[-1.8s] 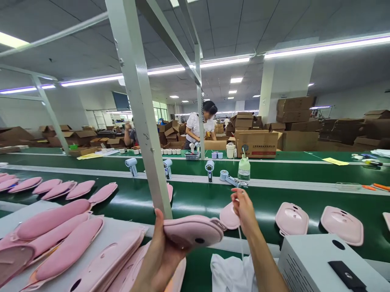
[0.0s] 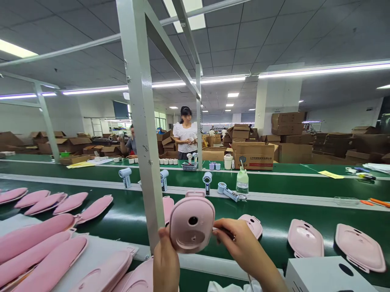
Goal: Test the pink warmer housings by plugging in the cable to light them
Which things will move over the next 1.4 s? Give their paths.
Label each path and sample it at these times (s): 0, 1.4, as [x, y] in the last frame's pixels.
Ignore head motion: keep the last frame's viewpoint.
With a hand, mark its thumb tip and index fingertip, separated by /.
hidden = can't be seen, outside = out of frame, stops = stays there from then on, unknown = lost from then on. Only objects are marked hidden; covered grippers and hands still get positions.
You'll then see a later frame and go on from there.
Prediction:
pink warmer housing: [191, 223] [183, 244]
left hand: [165, 222]/[178, 223] [187, 249]/[182, 230]
right hand: [214, 229]/[206, 235] [200, 226]/[199, 214]

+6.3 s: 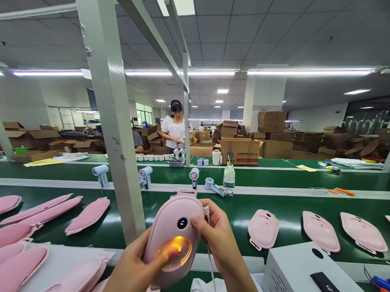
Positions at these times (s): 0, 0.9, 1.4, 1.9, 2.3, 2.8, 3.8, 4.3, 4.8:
pink warmer housing: [175, 238] [222, 223] stops
pink warmer housing: hidden [181, 203] [184, 274] [185, 251] [156, 238] [157, 236] [147, 238] [153, 239] [159, 241]
white charging cable: [207, 213] [234, 257] [236, 257] [238, 206] [185, 237] [183, 242] [179, 243] [190, 226] [200, 224]
left hand: [176, 244]/[170, 228] [179, 203]/[176, 198] [187, 253]/[185, 241] [182, 236]/[181, 234] [151, 218]/[154, 215] [153, 226]/[150, 218] [144, 231]/[140, 227] unknown
right hand: [190, 217]/[189, 209] [231, 209]/[231, 209] [233, 211]/[233, 211] [231, 201]/[230, 200] [183, 235]/[176, 247] [180, 243]/[169, 255] [167, 248]/[165, 264] [182, 239]/[181, 206] [180, 232]/[186, 214]

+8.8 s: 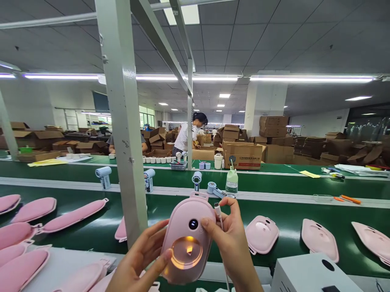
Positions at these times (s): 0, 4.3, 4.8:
pink warmer housing: [121, 230] [203, 224] [153, 265]
white charging cable: [218, 212] hidden [231, 268]

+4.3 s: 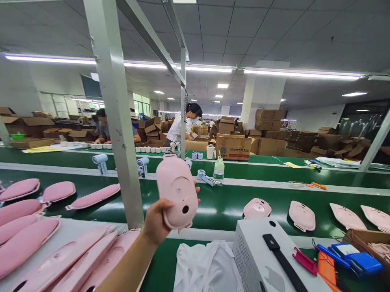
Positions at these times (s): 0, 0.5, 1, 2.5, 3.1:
pink warmer housing: [177, 192] [144, 212] [152, 212] [148, 209] [153, 209]
white charging cable: hidden [196, 220] [190, 195] [170, 215] [176, 219]
left hand: [178, 198]/[192, 189] [156, 224]/[149, 200] [140, 212]/[145, 198] [146, 200]/[151, 203] [156, 205]/[156, 206]

